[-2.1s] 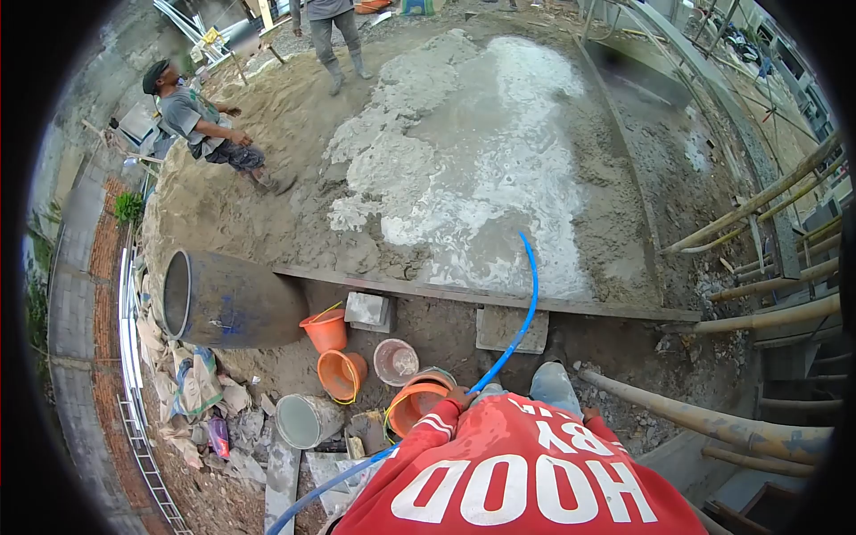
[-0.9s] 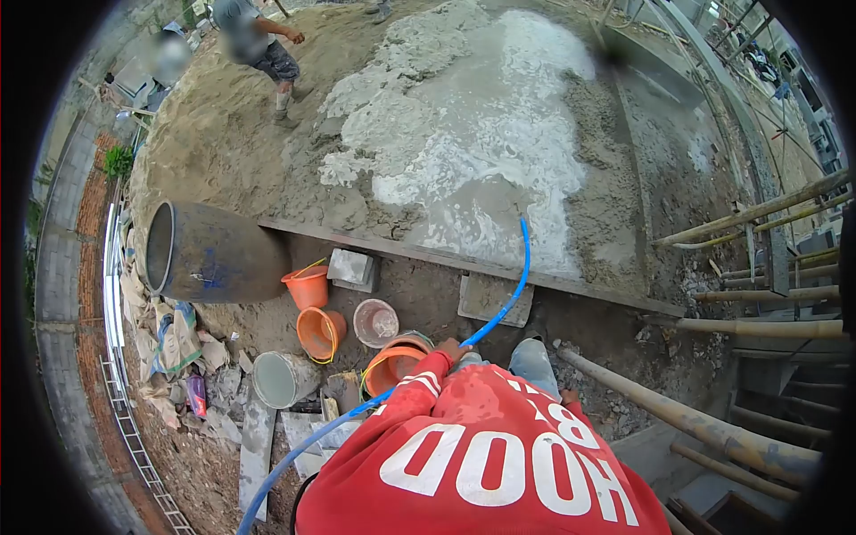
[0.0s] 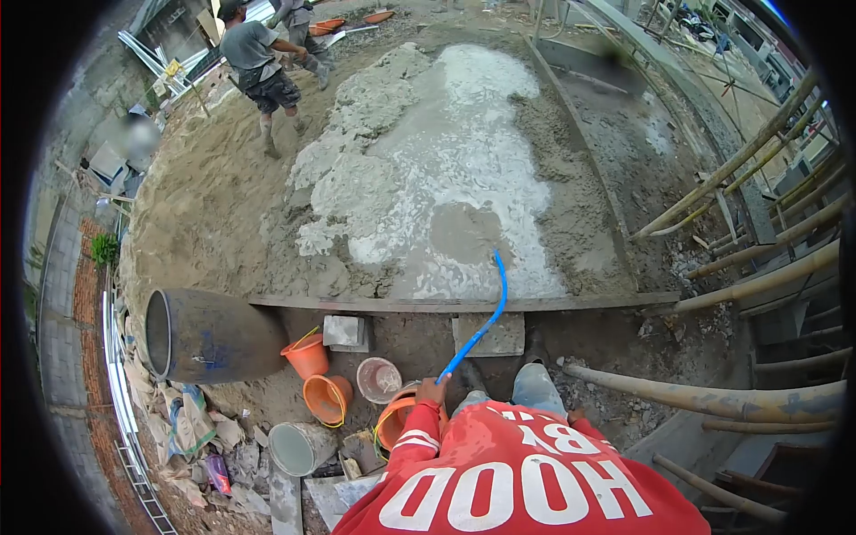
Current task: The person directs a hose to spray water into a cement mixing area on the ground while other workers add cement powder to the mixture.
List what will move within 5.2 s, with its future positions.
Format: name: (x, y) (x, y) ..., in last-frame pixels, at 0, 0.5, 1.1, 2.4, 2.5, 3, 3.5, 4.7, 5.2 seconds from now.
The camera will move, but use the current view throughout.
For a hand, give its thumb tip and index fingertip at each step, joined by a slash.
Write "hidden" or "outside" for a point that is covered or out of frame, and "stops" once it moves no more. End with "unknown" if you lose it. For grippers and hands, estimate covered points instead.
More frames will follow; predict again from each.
blue water hose: (445, 373) (388, 307) (376, 353) (483, 257) (482, 283) (471, 371) (457, 368) (294, 296) (278, 272)
dark metal pliers: hidden hidden hidden (594, 362) (599, 360) (603, 362) (601, 365) (549, 360) (544, 358)
left hand: (448, 373)/(438, 386) (389, 311)/(398, 329) (376, 351)/(391, 365) (497, 253)/(488, 276) (493, 276)/(484, 297) (477, 372)/(473, 372) (467, 366)/(458, 372) (281, 266)/(289, 271) (234, 214)/(247, 211)
right hand: (563, 409)/(571, 410) (564, 397)/(570, 394) (563, 403)/(568, 400) (592, 367)/(588, 368) (596, 361)/(592, 361) (599, 365)/(595, 367) (597, 364)/(594, 365) (537, 364)/(538, 360) (540, 377)/(540, 374)

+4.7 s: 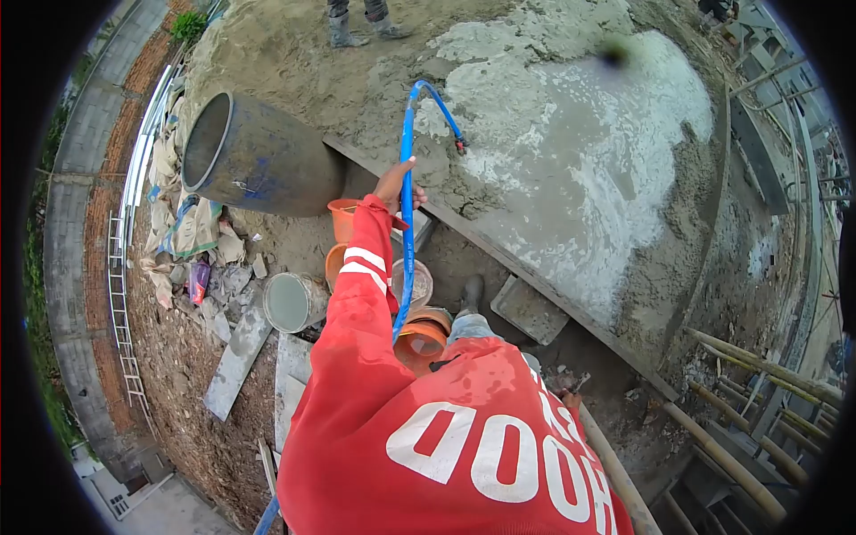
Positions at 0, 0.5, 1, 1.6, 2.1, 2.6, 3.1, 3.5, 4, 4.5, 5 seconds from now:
blue water hose: (407, 201) (405, 165) (327, 164) (288, 171) (152, 182) (163, 187) (260, 157) (261, 234) (293, 235) (237, 267) (237, 267)
dark metal pliers: (574, 391) (572, 386) (569, 381) (569, 375) (568, 360) (563, 343) (570, 360) (571, 355) (565, 357) (577, 316) (572, 259)
left hand: (413, 161)/(414, 167) (385, 67)/(403, 72) (308, 52)/(335, 46) (219, 63)/(241, 49) unknown
right hand: (564, 387)/(566, 383) (556, 397)/(557, 393) (559, 382)/(560, 380) (557, 376)/(558, 374) (557, 365)/(557, 363) (554, 348)/(556, 344) (555, 366)/(557, 361) (556, 363)/(557, 359) (554, 360)/(556, 356) (569, 319)/(572, 318) (564, 281)/(565, 274)

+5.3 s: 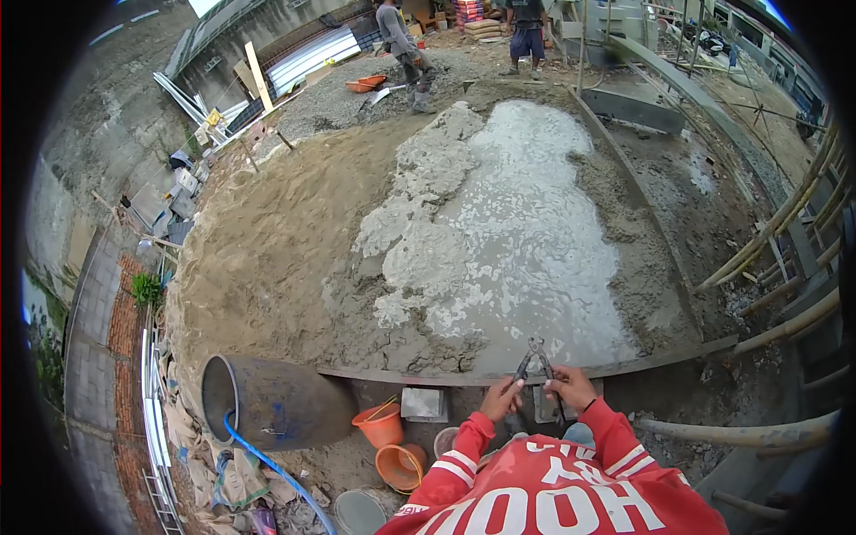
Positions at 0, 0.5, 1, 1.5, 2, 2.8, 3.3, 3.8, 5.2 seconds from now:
dark metal pliers: (535, 361) (569, 366) (651, 386) (649, 378) (637, 383) (674, 410) hidden hidden hidden
left hand: (518, 379)/(523, 388) (577, 394)/(568, 380) (656, 410)/(640, 391) (654, 411)/(647, 393) (647, 414)/(644, 401) (532, 453)/(530, 454) (558, 438)/(557, 439) (552, 438)/(552, 439) (572, 417)/(568, 412)
right hand: (550, 383)/(547, 375) (578, 381)/(575, 374) (647, 392)/(640, 396) (642, 393)/(636, 392) (632, 396)/(626, 395) (666, 414)/(665, 417) (651, 448)/(652, 447) (650, 443)/(651, 442) (651, 439)/(651, 442)

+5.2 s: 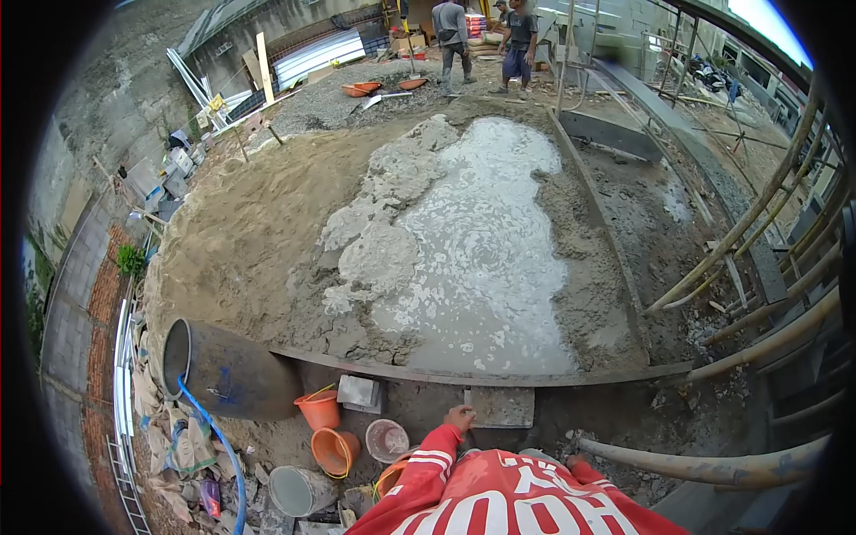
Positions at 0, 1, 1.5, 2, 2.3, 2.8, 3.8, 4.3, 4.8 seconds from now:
left hand: (475, 414)/(474, 410) (507, 531)/(501, 513) (530, 528)/(548, 489) (487, 424)/(479, 417) (449, 457)/(446, 458) (475, 422)/(474, 420) (456, 494)/(599, 464) (525, 369)/(532, 360) (458, 455)/(453, 456)

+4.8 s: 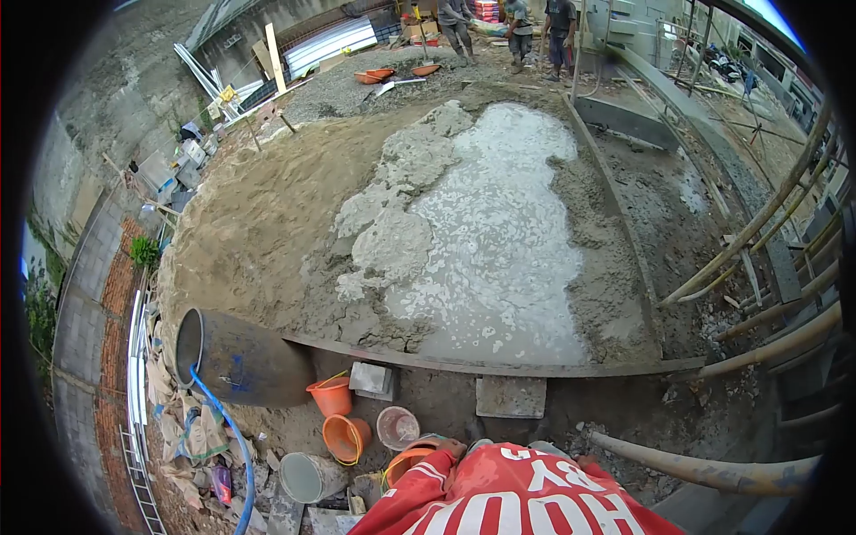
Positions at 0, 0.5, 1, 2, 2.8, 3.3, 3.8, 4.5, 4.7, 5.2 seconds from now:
left hand: (467, 445)/(461, 446) (473, 422)/(472, 423) (471, 429)/(470, 430) stops

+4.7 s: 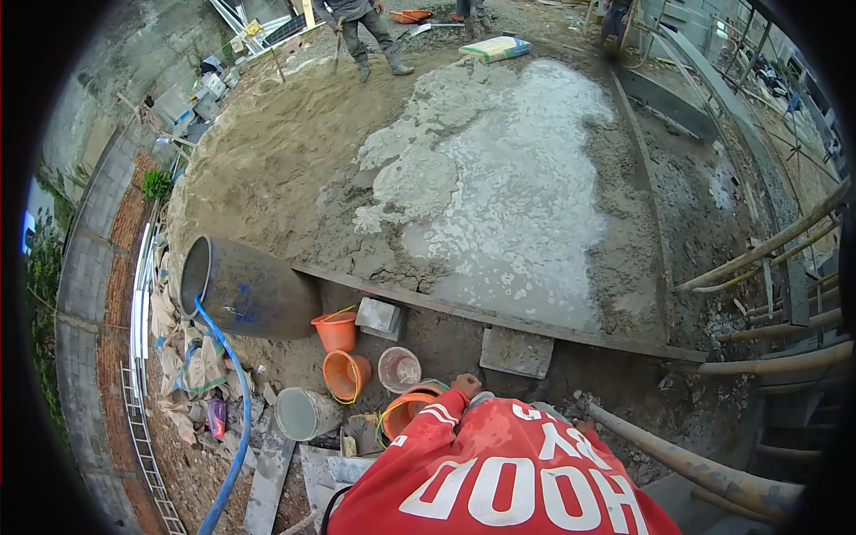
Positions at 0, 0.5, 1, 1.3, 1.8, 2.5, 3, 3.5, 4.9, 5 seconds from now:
dark metal pliers: hidden hidden hidden hidden hidden (570, 330) (561, 342) (562, 359) (551, 360) (558, 358)
left hand: (480, 383)/(477, 384) (477, 380)/(475, 381) (477, 384)/(476, 385) (477, 384)/(476, 386) (479, 383)/(478, 384) (542, 343)/(540, 355) (558, 374)/(556, 355) (554, 378)/(560, 368) (552, 362)/(559, 363) (554, 362)/(561, 359)
right hand: (573, 419)/(583, 421) (573, 421)/(583, 423) (571, 421)/(574, 424) (569, 421)/(577, 422) (573, 417)/(578, 421) (579, 346)/(573, 346) (562, 353)/(562, 357) (565, 354)/(560, 349) (552, 342)/(548, 323) (557, 342)/(551, 325)

